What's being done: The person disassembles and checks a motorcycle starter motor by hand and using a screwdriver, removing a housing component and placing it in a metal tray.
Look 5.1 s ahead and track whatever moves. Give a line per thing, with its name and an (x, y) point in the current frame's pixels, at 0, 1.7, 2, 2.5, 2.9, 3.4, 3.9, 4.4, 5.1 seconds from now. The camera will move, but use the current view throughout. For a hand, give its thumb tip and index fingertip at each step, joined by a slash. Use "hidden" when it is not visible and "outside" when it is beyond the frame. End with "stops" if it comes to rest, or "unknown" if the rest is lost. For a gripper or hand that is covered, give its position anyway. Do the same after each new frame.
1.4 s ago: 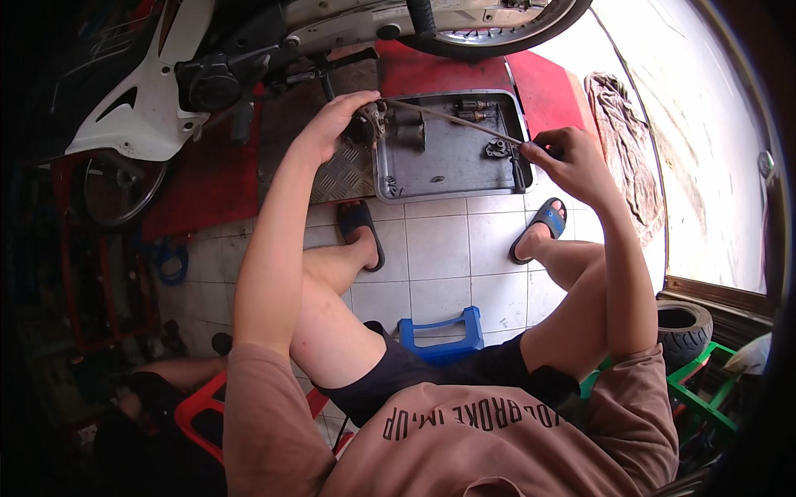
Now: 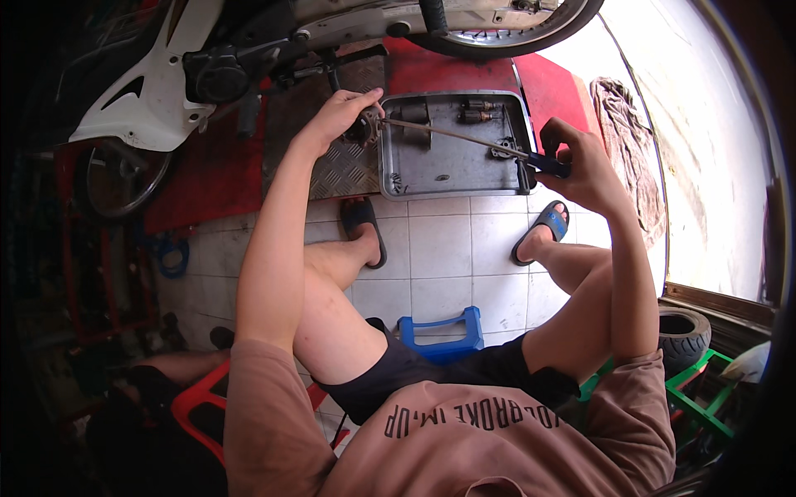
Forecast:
long blue-handled screwdriver: (479, 142) (496, 124) (499, 129) (483, 127) stops
starter motor end cap with brushes: (366, 125) (380, 119) (387, 121) (372, 122) (367, 121) (368, 123) (371, 121) (365, 123) (364, 127)
left hand: (382, 89)/(382, 119) (397, 122)/(395, 113) (403, 125)/(400, 115) (390, 125)/(389, 116) (383, 122)/(382, 113) (384, 122)/(385, 114) (388, 121)/(388, 112) (381, 122)/(382, 113) (381, 126)/(381, 117)
right hand: (536, 172)/(540, 152) (559, 140)/(563, 131) (557, 143)/(563, 135) (550, 149)/(551, 130) (539, 142)/(544, 131) (543, 146)/(544, 130) (546, 145)/(547, 129) (539, 131)/(542, 130) (540, 143)/(537, 123)

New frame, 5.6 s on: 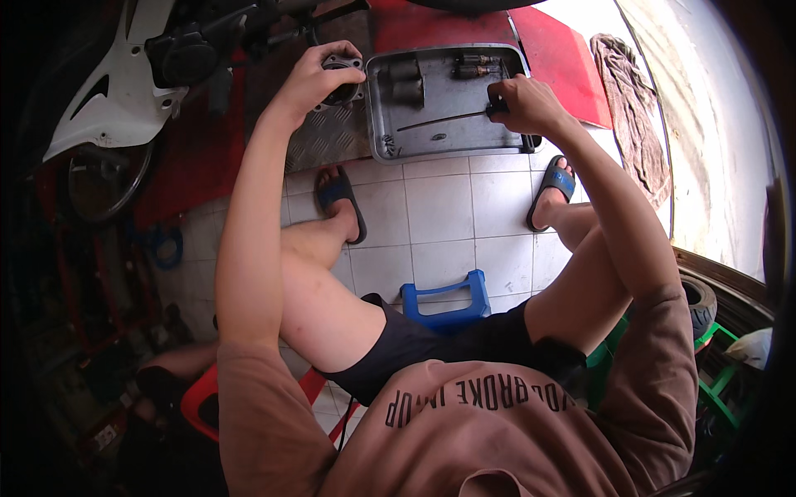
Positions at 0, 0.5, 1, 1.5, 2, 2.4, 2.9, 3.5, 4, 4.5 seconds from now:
long blue-handled screwdriver: (458, 117) (445, 133) (444, 134) (444, 130) stops
left hand: (363, 73)/(361, 64) (367, 78)/(365, 69) (368, 81)/(367, 69) (368, 84)/(368, 71) stops
right hand: (498, 116)/(505, 106) (475, 127)/(481, 117) (472, 127)/(479, 116) (470, 125)/(479, 114) (472, 123)/(475, 113) (468, 122)/(471, 112) (470, 120)/(469, 111) (475, 117)/(470, 110) stops

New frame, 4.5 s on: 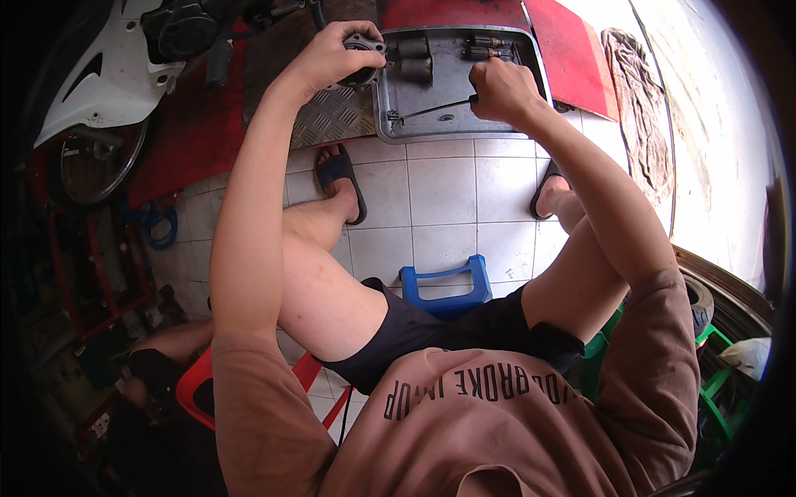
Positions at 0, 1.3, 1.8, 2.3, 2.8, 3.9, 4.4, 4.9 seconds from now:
long blue-handled screwdriver: (449, 106) (479, 48) (487, 46) (488, 48) (488, 41) (483, 54) (490, 67) (488, 56)
starter motor end cap with brushes: (362, 60) (351, 69) (364, 57) (369, 52) (362, 47) (341, 44) (347, 54) (343, 53)
left hand: (382, 62)/(380, 50) (367, 39)/(377, 51) (376, 25)/(388, 38) (383, 20)/(389, 30) (369, 7)/(379, 26) (351, 7)/(359, 24) (372, 19)/(372, 39) (365, 18)/(366, 37)
right hand: (491, 100)/(483, 91) (539, 69)/(547, 62) (550, 74)/(556, 65) (550, 75)/(556, 65) (549, 71)/(554, 61) (554, 82)/(557, 66) (560, 94)/(558, 65) (559, 85)/(557, 55)

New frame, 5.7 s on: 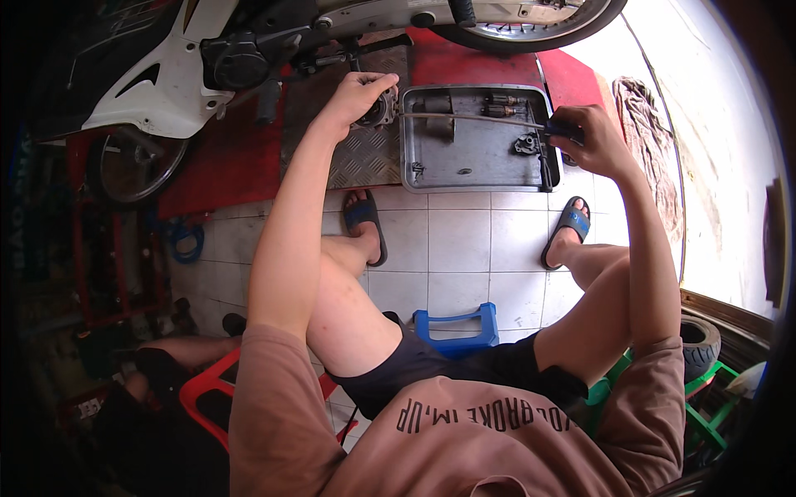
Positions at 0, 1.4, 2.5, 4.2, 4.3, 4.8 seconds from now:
long blue-handled screwdriver: (493, 119) (507, 104) (504, 99) (499, 117) (511, 113) (524, 118)
starter motor end cap with brushes: (378, 106) (381, 103) (369, 88) (356, 98) (360, 93) (381, 93)
left hand: (398, 76)/(396, 95) (411, 98)/(402, 99) (390, 78)/(381, 78) (374, 92)/(373, 80) (379, 86)/(378, 73) (400, 87)/(400, 70)
right hand: (555, 138)/(555, 123) (571, 137)/(560, 105) (577, 125)/(572, 99) (572, 138)/(576, 123) (584, 134)/(587, 116) (594, 152)/(599, 131)

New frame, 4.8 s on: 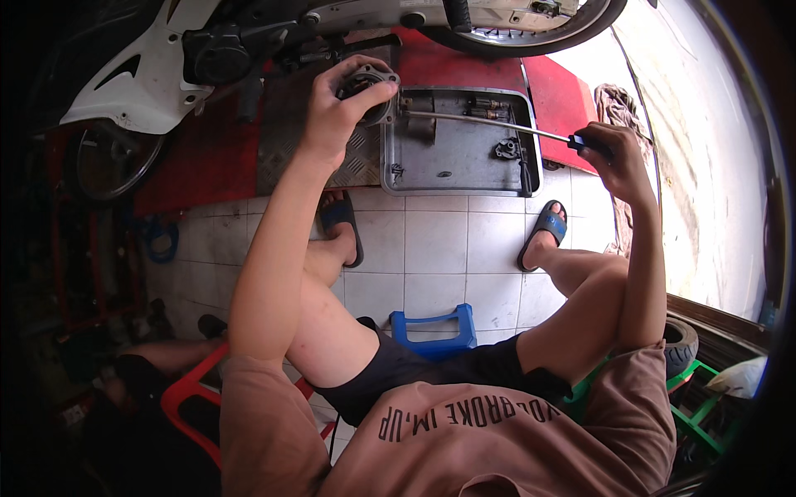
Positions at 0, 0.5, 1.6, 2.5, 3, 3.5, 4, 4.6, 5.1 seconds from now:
long blue-handled screwdriver: (510, 125) (507, 130) (467, 172) (449, 161) (495, 134) (536, 137) (533, 139) (532, 164) (532, 164)
starter motor end cap with brushes: (369, 96) (370, 102) (346, 104) (348, 105) (355, 105) (385, 101) (398, 102) (404, 90) (494, 63)
left hand: (390, 90)/(390, 73) (385, 93)/(386, 75) (338, 63)/(337, 63) (338, 63)/(342, 66) (343, 62)/(347, 65) (359, 63)/(366, 67) (377, 64)/(388, 70) (413, 69)/(431, 78) (454, 63)/(479, 79)
right hand: (578, 162)/(584, 141) (573, 161)/(580, 143) (500, 168)/(503, 157) (476, 158)/(479, 149) (526, 135)/(528, 125) (556, 146)/(554, 139) (550, 165)/(546, 147) (517, 152)/(518, 131) (467, 117)/(472, 76)

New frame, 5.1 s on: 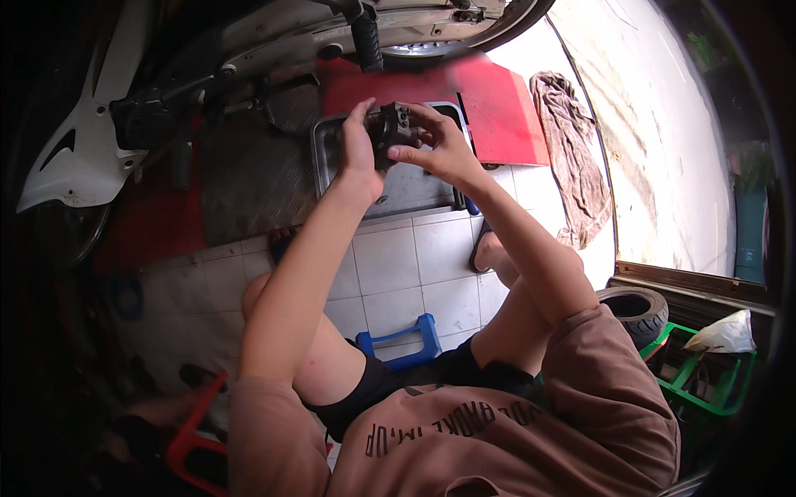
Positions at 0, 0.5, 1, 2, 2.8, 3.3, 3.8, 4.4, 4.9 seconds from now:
starter motor end cap with brushes: (393, 128) (477, 96) (563, 99) (413, 176) stops
cylindrical starter motor casing: (350, 161) (350, 161) (357, 153) (346, 164) (357, 151) (357, 146) (365, 153) (386, 162) (352, 145)
starter motor armature: (412, 132) (412, 132) (412, 132) (412, 132) (414, 142) (397, 136) (404, 154) (407, 161) (368, 136)
left hand: (370, 99)/(397, 110) (382, 115)/(397, 126) (372, 169)/(361, 165) (348, 165)/(350, 158) (355, 169)/(349, 139) (365, 166)/(353, 128) (363, 172)/(357, 133) (376, 180)/(379, 140) (356, 164)/(343, 130)
right hand: (387, 157)/(391, 107) (439, 101)/(444, 82) (544, 89)/(520, 82) (405, 182)/(409, 182) (421, 150)/(430, 147) (415, 145)/(425, 138) (427, 170)/(432, 166) (411, 174)/(417, 168) (420, 165)/(429, 153)

